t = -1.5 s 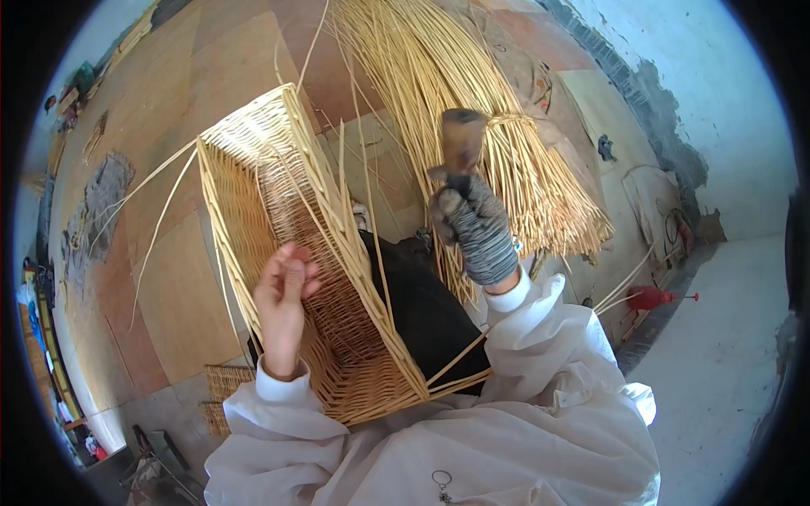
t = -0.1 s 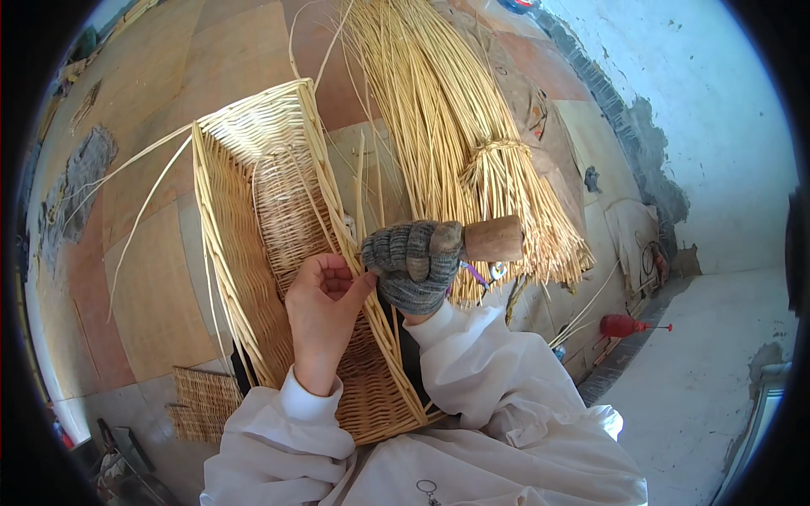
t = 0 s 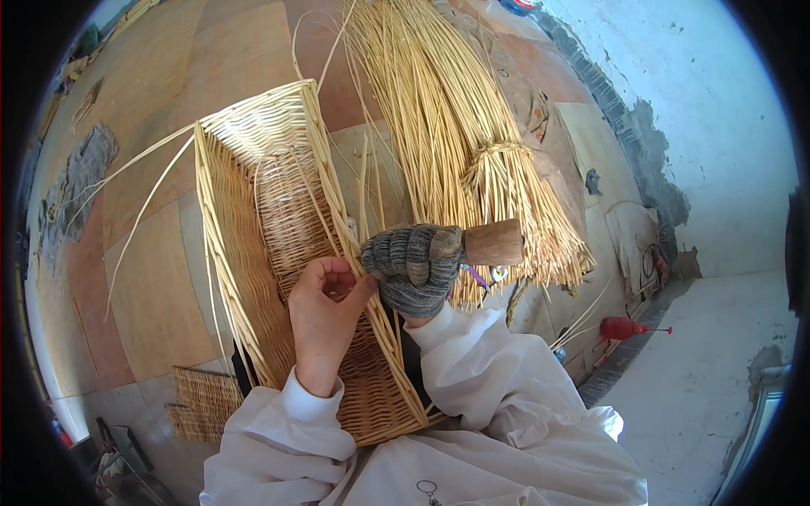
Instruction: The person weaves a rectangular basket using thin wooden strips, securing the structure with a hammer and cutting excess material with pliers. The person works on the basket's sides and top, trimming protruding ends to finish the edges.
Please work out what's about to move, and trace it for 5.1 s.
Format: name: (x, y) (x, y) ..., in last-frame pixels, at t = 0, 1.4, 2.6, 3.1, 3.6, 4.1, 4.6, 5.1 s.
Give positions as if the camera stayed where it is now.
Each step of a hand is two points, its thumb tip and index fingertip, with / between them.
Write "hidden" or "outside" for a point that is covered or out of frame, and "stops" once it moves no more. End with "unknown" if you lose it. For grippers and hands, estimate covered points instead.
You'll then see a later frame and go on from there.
rectangular wicker basket: (299, 253) (292, 253) (289, 261) (304, 277) (311, 279) (288, 249) (300, 252) (324, 271)
awl with thick wooden handle: (463, 247) (466, 259) (437, 255) (379, 351) (371, 364) hidden hidden hidden
left hand: (368, 279)/(349, 271) (372, 277)/(356, 275) (361, 276)/(348, 271) (283, 374)/(257, 345) (376, 385)/(350, 350) (376, 379)/(363, 352) (302, 217)/(308, 197) (314, 206)/(299, 189)
right hand: (445, 244)/(415, 269) (450, 256)/(421, 282) (404, 214)/(389, 250) (368, 350)/(378, 312) (366, 242)/(363, 229) (318, 296)/(341, 238) (330, 290)/(334, 237) (315, 255)/(328, 218)

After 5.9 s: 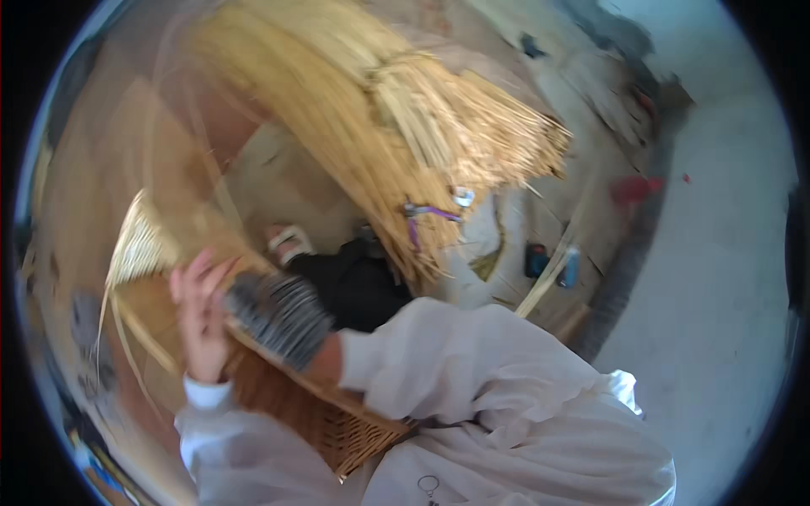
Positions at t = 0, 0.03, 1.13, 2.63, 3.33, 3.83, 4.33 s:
rectangular wicker basket: (247, 348) (248, 349) (255, 320) (234, 362) (228, 333) (234, 334) (233, 317)
dark-bladed knife: hidden hidden (307, 419) (149, 310) (189, 334) (187, 317) hidden
left hand: (217, 289)/(216, 259) (222, 286)/(217, 255) (325, 438)/(337, 432) (144, 308)/(160, 307) (196, 363)/(192, 308) (181, 352)/(185, 300) (217, 410)/(208, 374)
right hand: (241, 305)/(244, 284) (244, 302)/(249, 283) (277, 252)/(273, 235) (237, 312)/(213, 285) (246, 308)/(227, 275) (221, 309)/(201, 269) (229, 277)/(232, 243)

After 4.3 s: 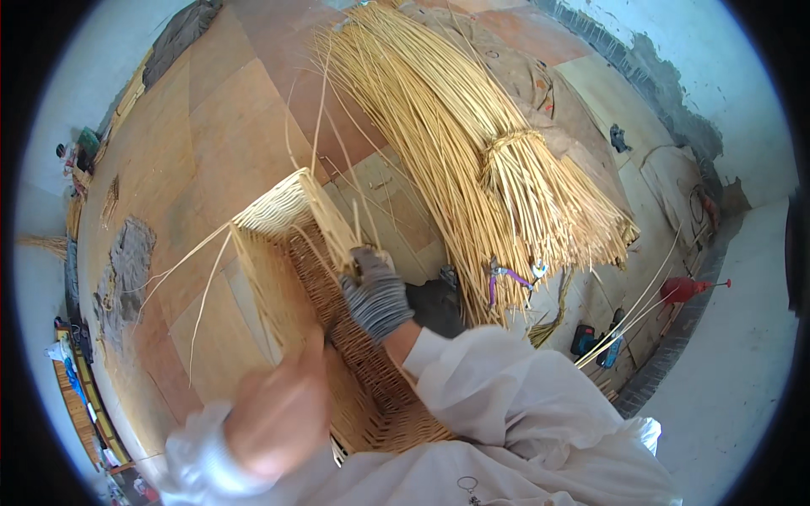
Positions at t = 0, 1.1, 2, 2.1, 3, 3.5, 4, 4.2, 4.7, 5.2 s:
rectangular wicker basket: (332, 310) (334, 320) (333, 322) (324, 320) (317, 311) (312, 307) (319, 310) (325, 313) (327, 319) (333, 334)
awl with thick wooden handle: hidden hidden hidden hidden (453, 179) (429, 200) (414, 206) (413, 205) (344, 359) (374, 373)
dark-bladed knife: hidden (310, 251) (308, 264) (281, 295) hidden hidden hidden hidden hidden hidden
left hand: (310, 379)/(314, 346) (348, 272)/(340, 261) (337, 275)/(328, 275) (329, 314)/(319, 316) (364, 288)/(316, 266) (363, 288)/(337, 267) (365, 288)/(340, 267) (371, 286)/(350, 267) (297, 363)/(270, 342) (344, 386)/(309, 367)
right hand: (341, 276)/(353, 248) (377, 363)/(389, 322) (381, 356)/(377, 314) (403, 346)/(394, 302) (397, 221)/(392, 222) (393, 196)/(386, 242) (361, 204)/(367, 243) (355, 221)/(361, 242) (341, 359)/(341, 335) (352, 276)/(359, 260)

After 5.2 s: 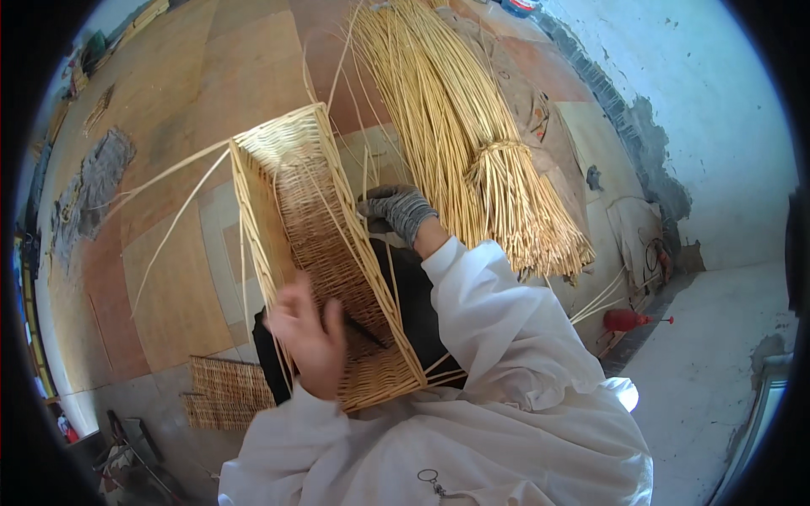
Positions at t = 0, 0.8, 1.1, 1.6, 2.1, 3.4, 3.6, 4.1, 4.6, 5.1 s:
rectangular wicker basket: (323, 259) (317, 247) (314, 236) (317, 233) (324, 237) (318, 256) (317, 253) (319, 251) (322, 246) (316, 257)
dark-bladed knife: hidden hidden hidden hidden hidden (212, 220) (297, 198) (306, 201) (296, 174) (285, 185)
left hand: (327, 308)/(302, 278) (314, 160)/(330, 143) (319, 163)/(327, 155) (323, 165)/(318, 157) (347, 161)/(357, 148) (240, 276)/(240, 252) (298, 235)/(292, 205) (308, 230)/(310, 192) (289, 195)/(305, 168) (309, 188)/(316, 171)
right hand: (360, 206)/(365, 198) (333, 230)/(348, 182) (340, 231)/(348, 185) (338, 225)/(348, 179) (347, 176)/(342, 177) (345, 175)/(344, 154) (344, 177)/(342, 159) (346, 178)/(343, 164) (340, 176)/(334, 163) (322, 175)/(333, 175)

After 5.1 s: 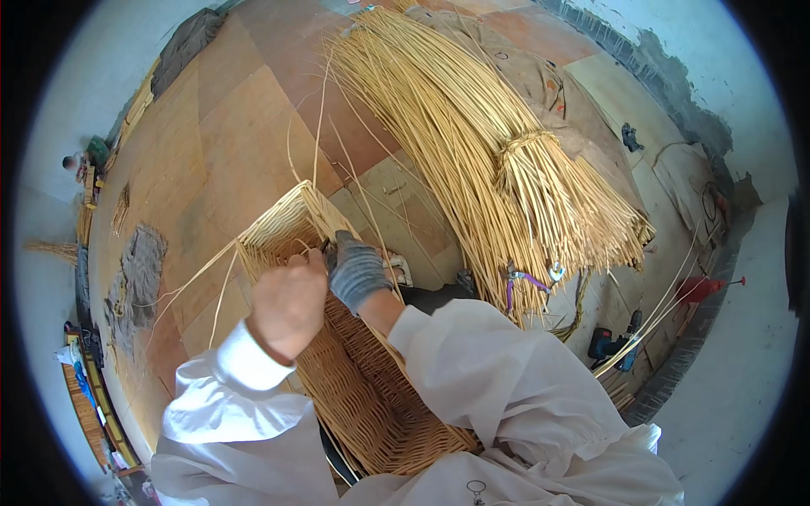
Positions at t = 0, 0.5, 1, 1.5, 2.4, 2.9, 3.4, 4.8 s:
rectangular wicker basket: (348, 335) (339, 335) (331, 351) (346, 322) (305, 371) (438, 456) (454, 420) (433, 445)
awl with thick wooden handle: hidden hidden hidden (435, 191) (425, 221) (647, 318) (610, 496) outside
dark-bladed knife: (278, 296) (266, 320) (360, 374) hidden hidden hidden hidden hidden
left hand: (306, 288)/(308, 266) (285, 355)/(287, 342) (375, 396)/(378, 386) (379, 275)/(372, 277) (400, 420)/(352, 347) (513, 493)/(520, 444) (511, 497)/(518, 438) outside/(488, 473)
right hand: (327, 254)/(341, 248) (333, 262)/(344, 255) (371, 272)/(361, 220) (419, 240)/(398, 216) (413, 285)/(402, 274) (653, 370)/(640, 367) outside outside

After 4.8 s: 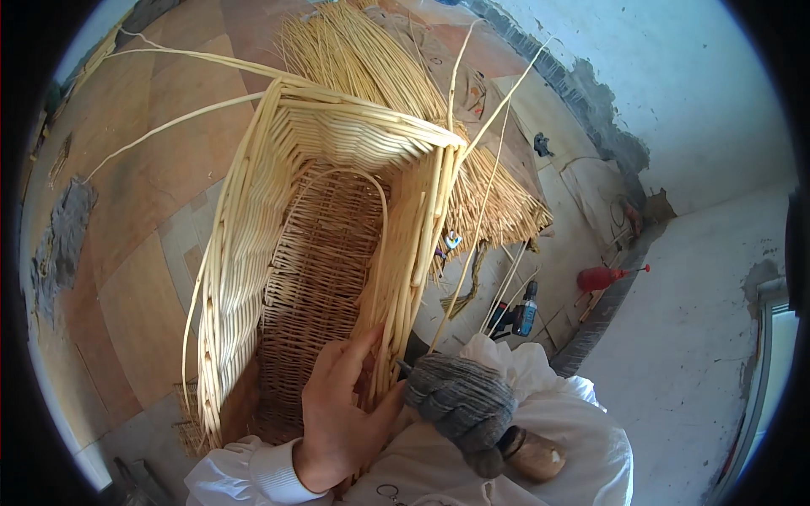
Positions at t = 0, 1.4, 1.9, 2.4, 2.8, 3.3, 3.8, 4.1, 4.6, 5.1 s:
rectangular wicker basket: (323, 278) (313, 295) (242, 267) (261, 279) (254, 276) (266, 267) (276, 260) (268, 259) (274, 238) (274, 238)
awl with thick wooden handle: (506, 440) (488, 335) (279, 196) (530, 260) (498, 370) (330, 313) (341, 255) (476, 363) (435, 232) (442, 232)
purple-handled cutting pliers: (416, 246) (416, 246) (416, 246) (416, 246) (416, 246) (416, 246) (416, 246) (416, 246) (416, 246) (443, 252)
left hand: (400, 390)/(377, 328) (225, 387)/(206, 349) (223, 335)/(219, 325) (281, 269)/(283, 249) (207, 266)/(174, 247) (227, 305)/(195, 277) (237, 300)/(210, 266) (233, 291)/(210, 273) (545, 385)/(564, 345) (373, 377)/(384, 359)
right hand: (495, 478)/(464, 444) (459, 354)/(430, 347) (270, 230)/(268, 220) (531, 275)/(521, 256) (440, 368)/(426, 361) (343, 319)/(347, 305) (334, 304)/(339, 267) (481, 365)/(473, 359) (418, 247)/(441, 228) (439, 258)/(446, 255)

